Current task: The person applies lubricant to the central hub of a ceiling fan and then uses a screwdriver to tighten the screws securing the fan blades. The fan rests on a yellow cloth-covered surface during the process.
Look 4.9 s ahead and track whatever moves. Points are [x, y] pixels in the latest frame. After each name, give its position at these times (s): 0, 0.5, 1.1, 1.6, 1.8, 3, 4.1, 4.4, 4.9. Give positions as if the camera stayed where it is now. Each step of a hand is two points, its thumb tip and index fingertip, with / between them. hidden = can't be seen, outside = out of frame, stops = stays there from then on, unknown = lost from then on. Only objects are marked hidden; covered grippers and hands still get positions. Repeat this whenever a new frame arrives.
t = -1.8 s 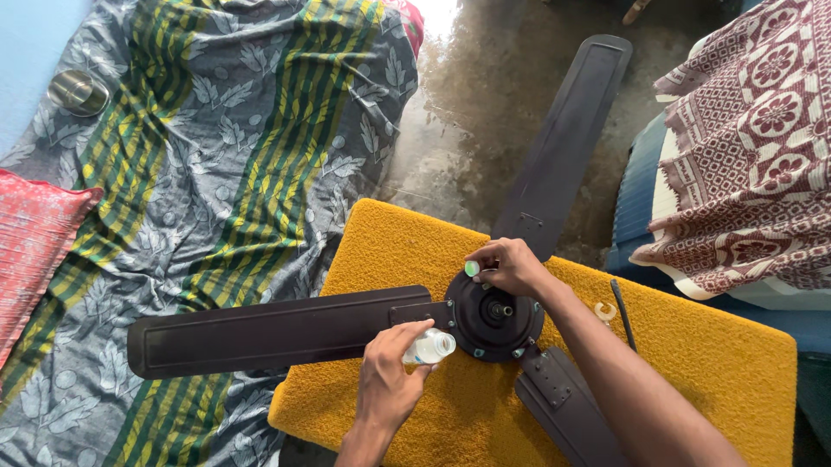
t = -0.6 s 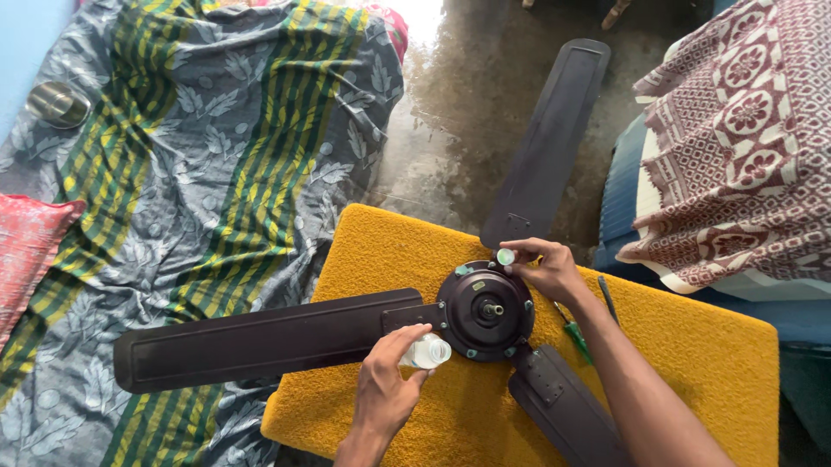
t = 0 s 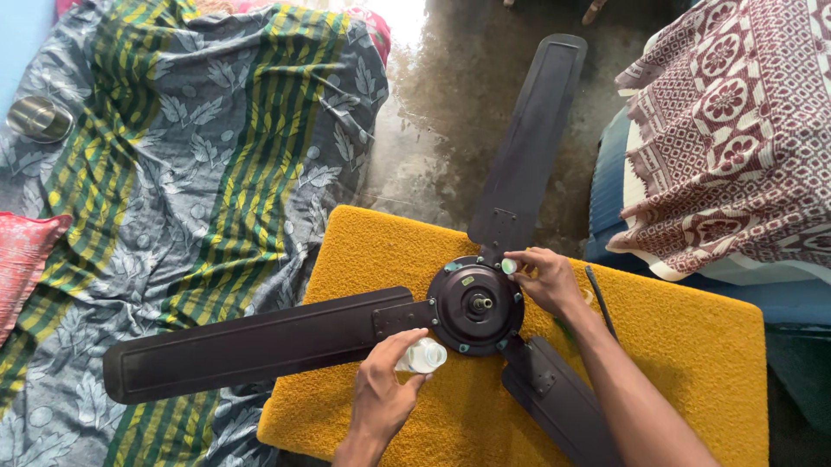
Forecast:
small clear oil bottle: [419, 357] [424, 371] [426, 388] [422, 394] [428, 398] [506, 398] [606, 403] [631, 334] [649, 342]
small pale green bottle cap: [509, 266] [521, 293] [513, 331] [512, 330] [514, 333] [531, 392] [633, 393] [670, 366] [669, 378]
left hand: [429, 378]/[424, 329] [437, 388]/[432, 336] [441, 397]/[433, 352] [437, 402]/[432, 355] [444, 405]/[438, 358] [501, 401]/[501, 357] [582, 421]/[572, 371] [496, 378]/[480, 374] [487, 378]/[473, 365]
right hand: [512, 277]/[506, 255] [523, 301]/[518, 282] [517, 338]/[512, 315] [515, 332]/[513, 315] [515, 340]/[513, 321] [510, 384]/[528, 372] [596, 364]/[607, 389] [662, 348]/[651, 369] [636, 367]/[669, 373]

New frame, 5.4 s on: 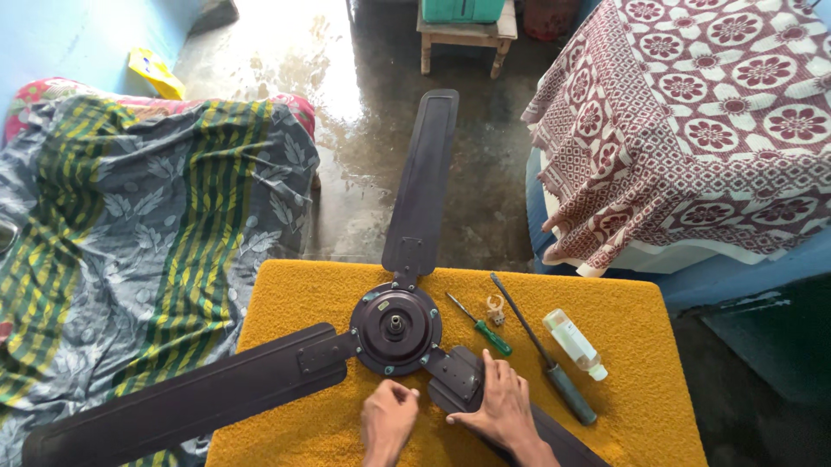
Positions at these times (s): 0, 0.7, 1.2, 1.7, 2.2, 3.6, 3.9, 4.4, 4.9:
green-handled screwdriver: [480, 326] [480, 326] [480, 326] [480, 326] [493, 311] [463, 318] [461, 314] [447, 306] [446, 304]
left hand: [414, 392]/[403, 395] [347, 387]/[345, 315] [347, 385]/[349, 331] [353, 402]/[349, 346] [354, 393]/[354, 333] [412, 336]/[381, 360] [413, 335]/[377, 360] [413, 337]/[386, 364] [413, 338]/[387, 360]
right hand: [450, 424]/[490, 347] [450, 420]/[484, 342] [453, 418]/[480, 346] [460, 422]/[482, 346] [475, 348]/[494, 322] [475, 327]/[463, 317] [478, 323]/[462, 314] [452, 308]/[471, 307] [453, 312]/[465, 308]

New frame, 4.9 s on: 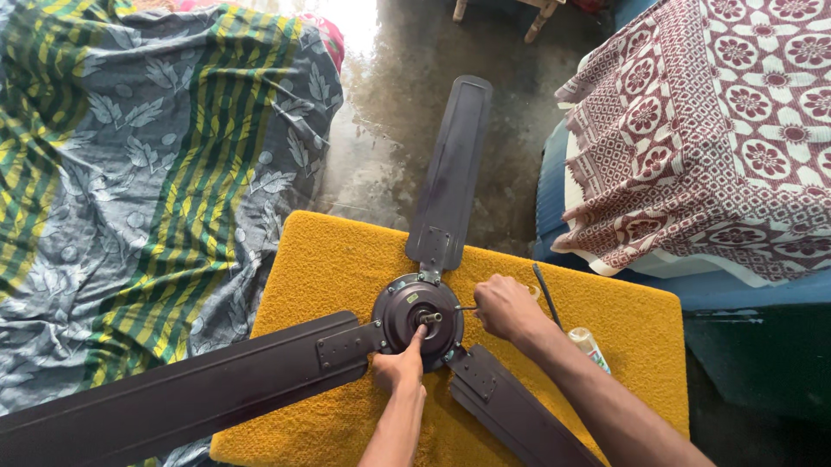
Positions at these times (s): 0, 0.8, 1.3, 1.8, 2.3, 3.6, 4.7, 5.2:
green-handled screwdriver: [478, 309] [468, 309] [500, 348] [491, 357] [485, 351] stops
right hand: [477, 313]/[491, 312] [488, 307]/[489, 314] [493, 349]/[501, 344] [486, 359]/[492, 347] [482, 353]/[490, 345] [485, 359]/[502, 362] [501, 356]/[494, 353] [483, 344]/[509, 355]

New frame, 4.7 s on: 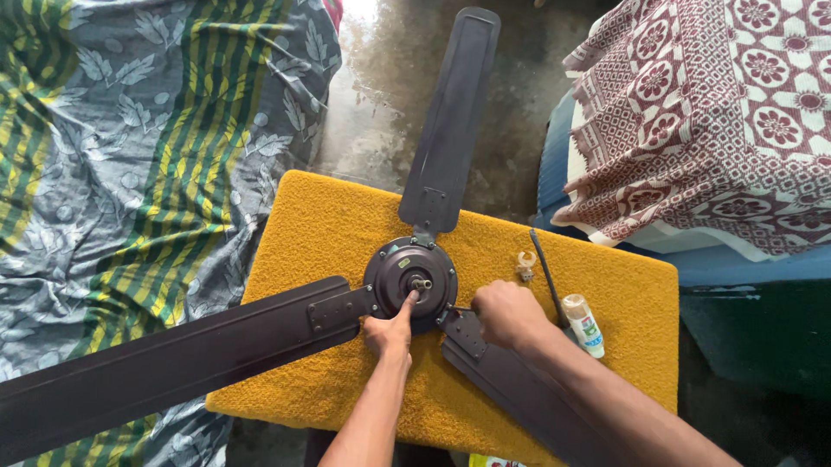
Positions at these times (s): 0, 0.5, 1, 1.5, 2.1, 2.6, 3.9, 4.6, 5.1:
green-handled screwdriver: [473, 311] [472, 311] [470, 310] [486, 336] [472, 330] [470, 328] [455, 327] [436, 322] [439, 327]
right hand: [491, 320]/[484, 318] [473, 308]/[499, 319] [486, 307]/[491, 314] [472, 336]/[486, 333] [464, 328]/[478, 326] [462, 325]/[479, 327] [453, 325]/[473, 328] [440, 346]/[447, 341] [449, 345]/[458, 343]

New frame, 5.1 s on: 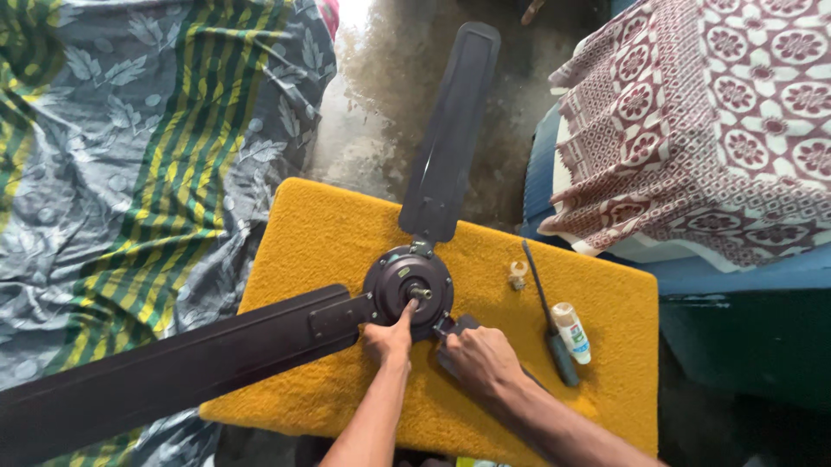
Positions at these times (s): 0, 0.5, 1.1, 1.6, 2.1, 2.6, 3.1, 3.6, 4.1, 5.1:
green-handled screwdriver: [444, 336] [450, 333] [458, 334] [471, 342] [424, 339] [399, 330] [389, 333] [381, 336] stops
left hand: [417, 302]/[384, 317] [417, 299]/[381, 307] [417, 302]/[383, 311] [402, 362]/[382, 346] [360, 320]/[336, 283] [358, 321]/[335, 286] [357, 324]/[346, 293] [366, 325]/[362, 304] stops
right hand: [455, 354]/[463, 352] [455, 338]/[464, 343] [479, 341]/[481, 344] [467, 352]/[480, 340] [419, 343]/[430, 335] [393, 331]/[407, 329] [383, 335]/[399, 330] [380, 338]/[395, 345] [386, 362]/[387, 356] [359, 340]/[358, 342]

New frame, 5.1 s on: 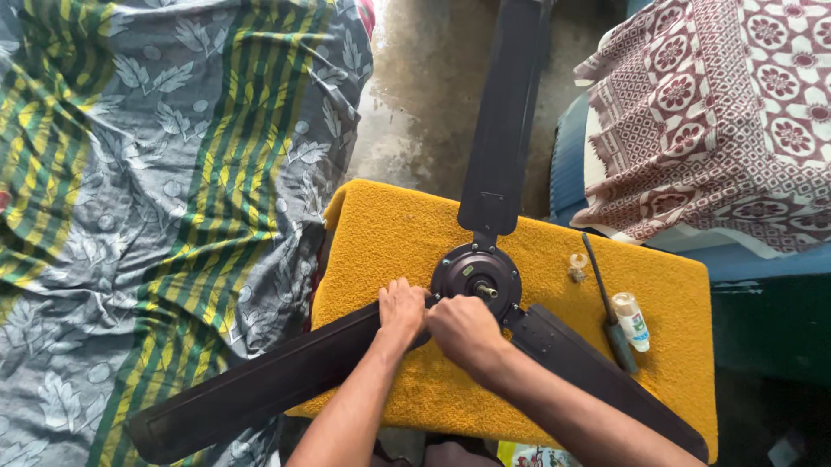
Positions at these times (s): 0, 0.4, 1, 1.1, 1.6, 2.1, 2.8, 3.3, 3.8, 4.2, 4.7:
green-handled screwdriver: [465, 327] [469, 329] [475, 328] [473, 329] [456, 326] [452, 325] [456, 323] [462, 325] [465, 325] [469, 318] [466, 305]
right hand: [444, 327]/[442, 329] [464, 332]/[469, 324] [472, 331]/[481, 331] [471, 331]/[480, 330] [458, 338]/[465, 344] [462, 346]/[462, 344] [469, 342]/[471, 341] [470, 337]/[474, 335] [466, 329]/[481, 336] [473, 326]/[476, 321] [463, 307]/[473, 304]

